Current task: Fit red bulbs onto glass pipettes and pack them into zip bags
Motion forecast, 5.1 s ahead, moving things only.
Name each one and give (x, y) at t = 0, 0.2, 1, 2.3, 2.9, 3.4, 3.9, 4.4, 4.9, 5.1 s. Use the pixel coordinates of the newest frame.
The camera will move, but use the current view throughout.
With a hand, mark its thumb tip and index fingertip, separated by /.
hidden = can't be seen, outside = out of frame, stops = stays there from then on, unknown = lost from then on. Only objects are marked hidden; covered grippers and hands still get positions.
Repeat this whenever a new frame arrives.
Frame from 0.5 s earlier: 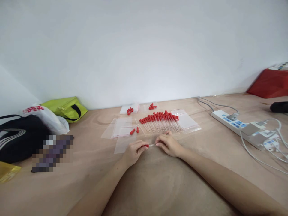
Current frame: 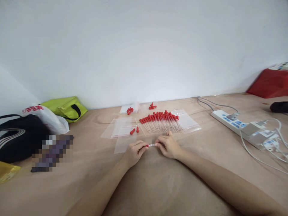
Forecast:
red rubber bulb: (146, 146) (146, 147) (145, 124) hidden hidden hidden hidden hidden hidden hidden
glass pipette: (153, 145) (153, 146) (152, 128) hidden hidden hidden hidden hidden hidden hidden
red rubber bulb: (133, 131) (133, 131) hidden (132, 134) (142, 139) (144, 143) (143, 144) (141, 146) (143, 133) hidden
glass pipette: hidden hidden hidden hidden (152, 138) (152, 142) (151, 143) (150, 143) (152, 135) hidden
left hand: (147, 147)/(149, 147) (148, 148)/(149, 148) (137, 138)/(136, 131) (133, 135)/(133, 134) (142, 140)/(144, 139) (145, 143)/(147, 144) (145, 144)/(146, 145) (146, 145)/(146, 146) (138, 139)/(137, 133) (136, 139)/(136, 136)
right hand: (157, 144)/(157, 146) (155, 144)/(156, 147) (154, 131)/(153, 130) (153, 133)/(154, 133) (158, 139)/(151, 137) (157, 140)/(152, 141) (156, 142)/(153, 143) (152, 143)/(151, 146) (154, 136)/(153, 137) (156, 124)/(155, 122)

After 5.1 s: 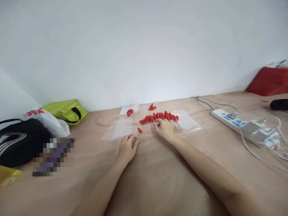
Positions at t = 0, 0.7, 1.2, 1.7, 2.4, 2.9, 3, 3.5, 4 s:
red rubber bulb: (140, 130) (140, 130) (158, 138) (157, 137) (155, 139) (155, 141) (155, 141) (154, 143) (154, 143)
left hand: (137, 141)/(136, 137) (138, 141)/(139, 138) (137, 126)/(134, 127) (138, 117)/(136, 119) (142, 142)/(146, 142) (142, 143)/(147, 142) (142, 143)/(147, 142) (142, 145)/(148, 143) (141, 146)/(149, 144)
right hand: (156, 124)/(155, 123) (139, 130)/(142, 130) (157, 138)/(160, 139) (157, 138)/(159, 139) (156, 141)/(152, 141) (155, 142)/(151, 142) (154, 142)/(150, 141) (154, 144)/(151, 144) (153, 146)/(151, 145)

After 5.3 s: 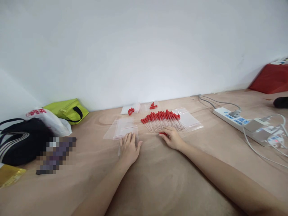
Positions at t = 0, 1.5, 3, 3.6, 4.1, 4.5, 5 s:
red rubber bulb: (163, 134) (183, 141) (179, 144) (168, 148) (162, 155) (164, 153) (164, 152)
glass pipette: hidden (172, 140) (168, 143) (157, 150) (151, 155) stops
clear zip bag: (127, 144) hidden (151, 151) (153, 152) (153, 153) (156, 153) (157, 152)
right hand: (160, 135)/(158, 134) (177, 138)/(174, 138) (174, 142)/(170, 142) (167, 147)/(164, 146) (163, 153)/(161, 153) (165, 152)/(165, 152) (169, 129)/(167, 130)

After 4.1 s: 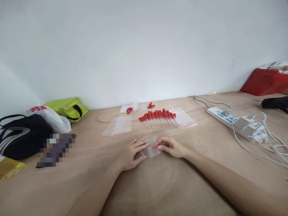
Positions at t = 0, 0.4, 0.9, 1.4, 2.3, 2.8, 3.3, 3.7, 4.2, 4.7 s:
clear zip bag: (149, 148) (151, 148) (152, 147) (153, 148) (153, 147) (153, 147) (154, 146) (153, 147) (154, 146) (156, 143)
pipette with red bulb: hidden hidden hidden hidden (176, 128) (159, 139) (155, 141) stops
pipette with red bulb: hidden hidden hidden hidden hidden hidden hidden (166, 112) (175, 113) (180, 125)
right hand: (158, 147)/(157, 148) (160, 146)/(160, 147) (164, 126)/(163, 127) (155, 111)/(156, 112) (178, 123)/(181, 126) (163, 140)/(165, 139) (167, 130)/(166, 132) (164, 111)/(165, 111) (174, 111)/(176, 109) (180, 122)/(183, 120)

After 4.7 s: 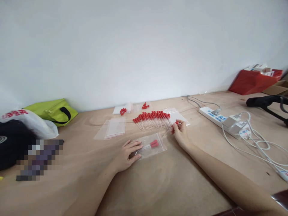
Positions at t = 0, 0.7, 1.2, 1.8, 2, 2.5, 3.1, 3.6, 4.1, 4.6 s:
pipette with red bulb: (173, 127) (163, 133) (153, 143) (148, 144) stops
pipette with red bulb: hidden hidden hidden (167, 117) (165, 116) (173, 128) (154, 139) (147, 141) stops
pipette with red bulb: hidden hidden hidden hidden hidden hidden hidden hidden (169, 118) (172, 127)
right hand: (174, 123)/(176, 121) (163, 131)/(167, 131) (156, 140)/(158, 139) (165, 117)/(166, 116) (164, 118)/(165, 115) (169, 125)/(175, 118) (159, 135)/(162, 133) (163, 129)/(161, 129) (169, 119)/(168, 117) (168, 126)/(175, 120)

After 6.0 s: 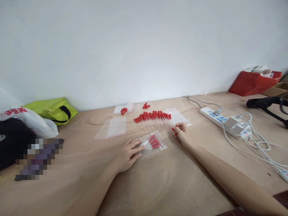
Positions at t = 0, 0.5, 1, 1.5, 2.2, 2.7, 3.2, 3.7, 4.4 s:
clear zip bag: (151, 144) (151, 143) (151, 144) (151, 144) (151, 146) (151, 145) (149, 141) (142, 151) (121, 128)
pipette with red bulb: (151, 145) (151, 145) (151, 145) (151, 145) (151, 145) (151, 145) (149, 144) (142, 152) (122, 128)
pipette with red bulb: (150, 142) (150, 142) (150, 142) (150, 142) (150, 142) (150, 142) (149, 141) (144, 149) (124, 128)
pipette with red bulb: (148, 140) (148, 140) (148, 140) (148, 140) (148, 140) (148, 140) (148, 135) (146, 145) (126, 127)
pipette with red bulb: (172, 129) (169, 129) (159, 135) (152, 140) (150, 143) (150, 143) (149, 138) (145, 148) (125, 127)
left hand: (140, 154)/(146, 148) (140, 154)/(145, 146) (140, 154)/(146, 148) (140, 155)/(146, 147) (140, 154)/(146, 147) (140, 155)/(146, 147) (133, 143)/(129, 133) (139, 154)/(146, 145) (121, 128)/(125, 125)
right hand: (174, 127)/(177, 126) (171, 128)/(173, 127) (161, 134)/(165, 133) (156, 138)/(156, 138) (160, 143)/(159, 143) (156, 139)/(159, 137) (155, 136)/(154, 137) (151, 154)/(148, 154) (155, 153)/(154, 152)

